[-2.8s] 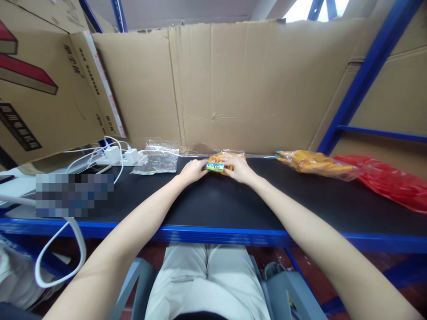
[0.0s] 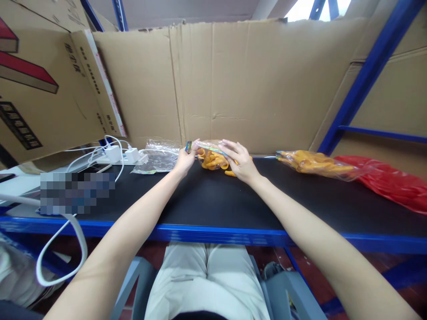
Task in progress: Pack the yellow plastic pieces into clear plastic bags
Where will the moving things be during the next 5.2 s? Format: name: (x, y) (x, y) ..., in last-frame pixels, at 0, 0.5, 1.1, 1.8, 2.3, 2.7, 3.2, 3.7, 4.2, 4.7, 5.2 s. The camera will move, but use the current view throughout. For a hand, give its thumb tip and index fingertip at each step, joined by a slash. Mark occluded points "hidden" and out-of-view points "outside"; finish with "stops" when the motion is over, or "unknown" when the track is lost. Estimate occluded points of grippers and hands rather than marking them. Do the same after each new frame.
clear plastic bag with colorful header: (210, 150) (215, 146) (213, 132) (207, 142) (220, 153) (221, 156) (218, 159) (220, 159) (214, 169) (220, 175) (223, 154)
right hand: (226, 156)/(217, 148) (231, 151)/(225, 150) (235, 151)/(226, 145) (244, 145)/(235, 158) (240, 140)/(232, 153) (237, 146)/(234, 151) (234, 148)/(230, 154) (239, 147)/(236, 149) (231, 152)/(231, 155) (232, 155)/(232, 156) (242, 146)/(244, 149)

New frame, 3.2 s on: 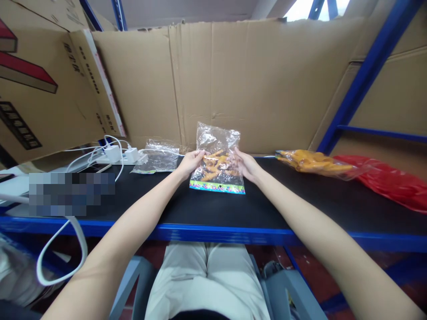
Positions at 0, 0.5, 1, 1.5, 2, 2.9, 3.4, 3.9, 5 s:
clear plastic bag with colorful header: (218, 159) (220, 159) (214, 169) (219, 174) (223, 154) (224, 145) (223, 144) (224, 144) (181, 140)
left hand: (206, 151)/(208, 156) (205, 150)/(202, 159) (194, 145)/(196, 151) (195, 145)/(197, 147) unknown
right hand: (234, 148)/(230, 153) (239, 147)/(236, 148) (231, 152)/(230, 154) (232, 155)/(232, 156) (242, 145)/(243, 149) (244, 152)/(242, 153) (246, 151)/(242, 153) (246, 153)/(244, 151) (258, 145)/(251, 145)

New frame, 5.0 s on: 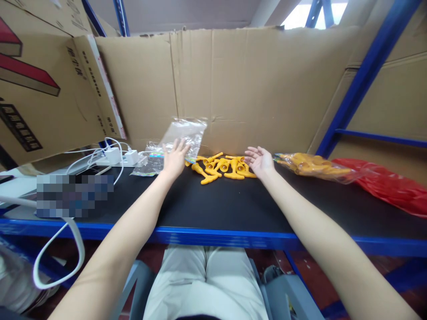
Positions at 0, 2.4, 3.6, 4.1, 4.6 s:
clear plastic bag with colorful header: (181, 142) (155, 157) (157, 162) stops
left hand: (184, 158)/(193, 146) (172, 172)/(177, 167) (212, 176)/(208, 172) stops
right hand: (257, 148)/(251, 148) (228, 171)/(227, 174) (274, 156)/(268, 157) unknown

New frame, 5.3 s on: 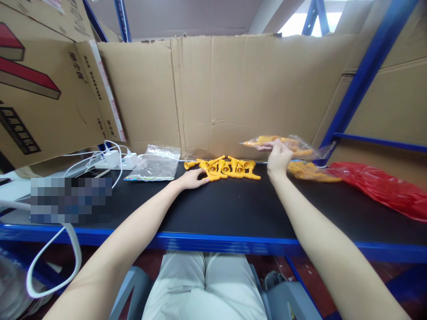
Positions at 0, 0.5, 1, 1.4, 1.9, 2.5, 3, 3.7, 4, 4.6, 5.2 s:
clear plastic bag with colorful header: (284, 147) (232, 158) (229, 159) (217, 163) (218, 162) (218, 160) stops
bunch of yellow plastic pieces: (280, 144) (230, 157) (227, 158) (218, 163) stops
left hand: (209, 180)/(208, 173) (208, 173)/(206, 151) (203, 167)/(211, 153) (198, 167)/(205, 162) (208, 168)/(209, 168) (202, 164)/(200, 168) (201, 160)/(202, 157) (205, 160)/(203, 162) (206, 163)/(202, 157) (205, 159)/(206, 160) (208, 163)/(208, 165)
right hand: (278, 139)/(264, 146) (249, 148)/(244, 159) (249, 148)/(241, 160) (226, 172)/(225, 158) (228, 166)/(222, 166) (230, 157)/(233, 163) (234, 154)/(240, 158) (232, 156)/(229, 154) stops

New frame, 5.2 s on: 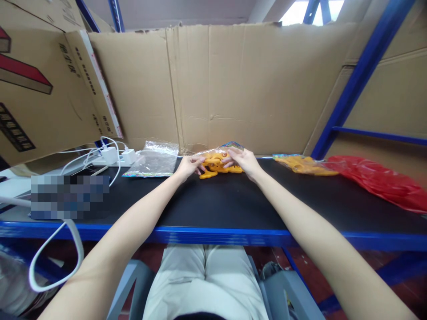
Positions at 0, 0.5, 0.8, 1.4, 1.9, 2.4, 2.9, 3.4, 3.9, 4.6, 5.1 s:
clear plastic bag with colorful header: (219, 154) (217, 149) (214, 146) (211, 143) (211, 138) (212, 153) (217, 156) (210, 163) (213, 162) (226, 160) (222, 157)
left hand: (206, 159)/(207, 161) (204, 150)/(205, 151) (201, 145)/(202, 145) (184, 134)/(196, 137) (183, 131)/(192, 130) (196, 147)/(196, 142) (203, 153)/(205, 151) (194, 143)/(195, 150) (194, 145)/(191, 157) (207, 150)/(203, 159) (202, 149)/(199, 158)
right hand: (229, 151)/(225, 150) (233, 147)/(227, 149) (234, 146)/(227, 144) (232, 159)/(222, 140) (226, 170)/(214, 147) (230, 148)/(225, 151) (235, 148)/(236, 147) (232, 150)/(233, 150) (234, 148)/(236, 151) (248, 143)/(247, 149) (252, 140)/(248, 149)

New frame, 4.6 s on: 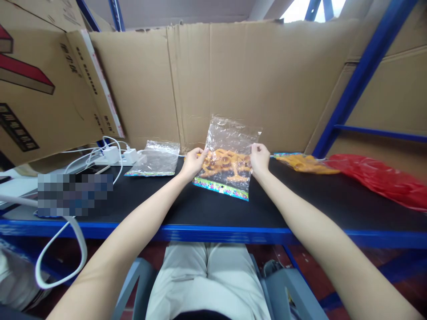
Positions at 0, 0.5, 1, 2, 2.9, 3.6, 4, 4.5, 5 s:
clear plastic bag with colorful header: (228, 159) (224, 156) (216, 148) (215, 146) (226, 135) (215, 135) (214, 137) (204, 155) (204, 150)
left hand: (209, 149)/(205, 158) (204, 148)/(200, 157) (197, 147)/(194, 155) (194, 144)/(192, 152) (205, 149)/(198, 162) (195, 144)/(189, 158) (194, 143)/(192, 152) (182, 145)/(181, 148) (176, 142)/(177, 145)
right hand: (250, 142)/(248, 147) (254, 139)/(250, 148) (237, 145)/(238, 154) (239, 144)/(237, 152) (250, 138)/(245, 146) (236, 146)/(236, 153) (236, 146)/(239, 151) (231, 158)/(235, 161) (229, 155)/(231, 157)

